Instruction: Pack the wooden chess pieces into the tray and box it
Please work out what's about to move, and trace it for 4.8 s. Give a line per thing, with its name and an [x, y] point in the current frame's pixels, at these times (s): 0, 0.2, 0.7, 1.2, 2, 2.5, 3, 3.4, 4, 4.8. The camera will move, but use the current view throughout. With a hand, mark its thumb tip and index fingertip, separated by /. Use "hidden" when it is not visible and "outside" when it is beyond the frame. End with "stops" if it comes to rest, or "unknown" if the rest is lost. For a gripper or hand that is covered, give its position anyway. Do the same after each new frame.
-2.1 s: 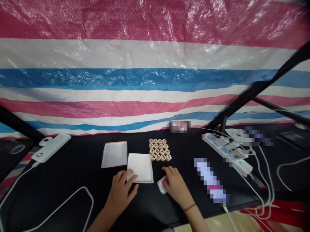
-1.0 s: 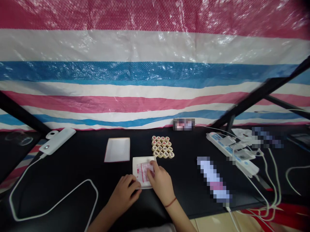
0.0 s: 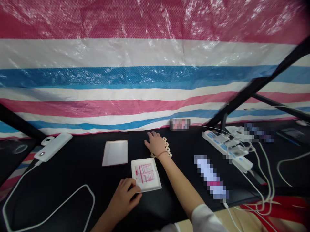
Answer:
round wooden chess piece: hidden hidden hidden [139, 162] [148, 165] [148, 167] [148, 165] [147, 164] hidden hidden
left hand: [138, 192]/[140, 193] [137, 193]/[140, 193] [133, 182]/[135, 172] [137, 170]/[137, 161] [137, 167]/[138, 167] [136, 166]/[138, 159] [137, 166]/[138, 160] [138, 167]/[139, 160] [136, 167]/[140, 160] [136, 167]/[141, 165]
right hand: [147, 141]/[149, 135] [147, 141]/[148, 139] [142, 141]/[142, 140] [136, 164]/[137, 159] [146, 167]/[146, 165] [146, 169]/[145, 167] [147, 169]/[143, 163] [148, 168]/[144, 165] [142, 168]/[135, 167] [153, 138]/[153, 136]

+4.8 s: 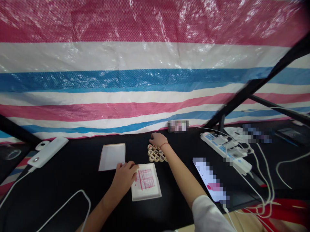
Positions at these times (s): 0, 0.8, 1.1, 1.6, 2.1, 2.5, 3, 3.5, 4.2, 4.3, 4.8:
round wooden chess piece: hidden hidden [138, 155] [150, 158] [152, 162] [146, 165] [140, 168] hidden hidden hidden hidden
round wooden chess piece: [158, 142] [158, 142] [158, 142] [158, 142] [158, 142] [158, 142] [158, 142] [159, 142] [156, 137] [153, 139] [153, 158]
round wooden chess piece: hidden hidden hidden [133, 162] [137, 166] [140, 169] hidden hidden hidden hidden hidden
left hand: [133, 171]/[139, 169] [136, 169]/[139, 159] [136, 163]/[138, 153] [132, 164]/[132, 164] [142, 173]/[142, 174] [140, 170]/[143, 163] [136, 170]/[139, 165] [139, 170]/[143, 164] [141, 171]/[143, 161] [142, 168]/[142, 155] [136, 161]/[138, 159]
right hand: [151, 141]/[151, 138] [150, 140]/[149, 136] [135, 159]/[134, 151] [148, 158]/[149, 156] [150, 162]/[150, 161] [146, 169]/[142, 163] [141, 172]/[138, 168] [155, 143]/[154, 139] [156, 141]/[154, 138] [151, 142]/[150, 139] [152, 158]/[152, 157]

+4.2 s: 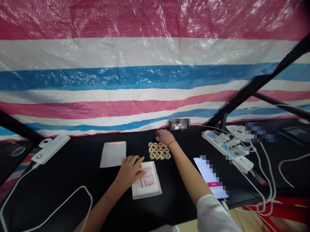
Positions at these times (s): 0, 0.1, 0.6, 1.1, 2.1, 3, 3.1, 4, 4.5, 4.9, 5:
round wooden chess piece: [157, 135] [153, 136] [153, 155] [155, 164] [146, 166] [144, 166] stops
round wooden chess piece: [163, 140] [163, 140] [163, 140] [163, 140] [163, 140] [163, 140] [163, 140] [163, 140] [160, 137] [149, 158] [148, 158]
round wooden chess piece: hidden hidden [136, 156] [145, 167] [141, 166] hidden hidden hidden hidden hidden hidden
left hand: [142, 169]/[144, 158] [143, 165]/[143, 153] [136, 159]/[138, 156] [145, 168]/[145, 168] [140, 169]/[143, 161] [138, 168]/[140, 165] [138, 168]/[140, 165] [145, 170]/[145, 158] [144, 170]/[147, 162] [147, 164]/[147, 150] [146, 163]/[149, 154]
right hand: [157, 139]/[155, 136] [151, 140]/[151, 137] [152, 156]/[152, 155] [156, 164]/[155, 164] [148, 169]/[145, 164] [145, 170]/[142, 164] [146, 170]/[142, 162] [163, 141]/[163, 138] [160, 138]/[159, 137] [148, 158]/[149, 155] [147, 160]/[148, 157]

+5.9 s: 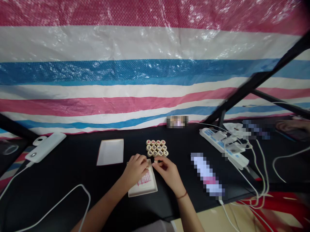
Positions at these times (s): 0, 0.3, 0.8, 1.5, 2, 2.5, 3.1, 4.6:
round wooden chess piece: [155, 162] [150, 164] [147, 163] stops
round wooden chess piece: [148, 142] [148, 142] [148, 142] [143, 142] [139, 142] [138, 159] [147, 159] [132, 171]
round wooden chess piece: hidden hidden hidden hidden hidden [129, 165] [132, 171] hidden
left hand: [147, 168]/[147, 167] [146, 167]/[147, 159] [144, 168]/[146, 160] [147, 166]/[147, 156] [130, 162]/[131, 152] [129, 167]/[131, 164] [132, 173]/[135, 171] [127, 176]/[131, 159]
right hand: [154, 163]/[154, 160] [152, 168]/[148, 164] [150, 166]/[147, 164] [146, 141]/[149, 137] [137, 145]/[138, 142] [136, 160]/[137, 157] [145, 159]/[146, 157] [135, 175]/[131, 175]

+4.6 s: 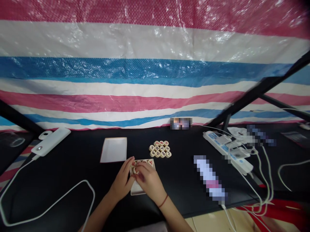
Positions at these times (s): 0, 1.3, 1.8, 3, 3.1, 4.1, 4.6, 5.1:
round wooden chess piece: [156, 143] [156, 141] [156, 141] [149, 149] [151, 150] [144, 170] [140, 170] [140, 170]
round wooden chess piece: hidden hidden hidden [134, 160] [137, 164] [139, 170] hidden hidden
left hand: [130, 175]/[135, 158] [133, 173]/[138, 163] [133, 174]/[139, 171] [133, 164]/[134, 163] [136, 167]/[137, 168] [136, 174]/[142, 159] [134, 172]/[141, 159] [140, 173]/[144, 158]
right hand: [138, 174]/[134, 174] [155, 142]/[154, 140] [156, 143]/[154, 141] [149, 150]/[149, 149] [150, 151]/[150, 150] [146, 174]/[142, 165] [143, 173]/[139, 171] [157, 153]/[154, 151]

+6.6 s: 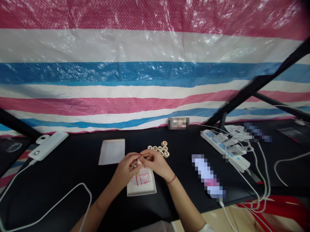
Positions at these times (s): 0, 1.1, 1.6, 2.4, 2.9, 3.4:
round wooden chess piece: [142, 157] [152, 169] [145, 173] [144, 170] stops
left hand: [139, 163]/[141, 157] [143, 173]/[145, 166] [142, 173]/[146, 161] [143, 173]/[146, 159] [148, 172]/[149, 159] [150, 173]/[148, 155]
right hand: [139, 158]/[140, 155] [151, 173]/[150, 168] [147, 176]/[142, 176] [151, 171]/[147, 170] [161, 141]/[162, 140] [160, 142]/[159, 140]

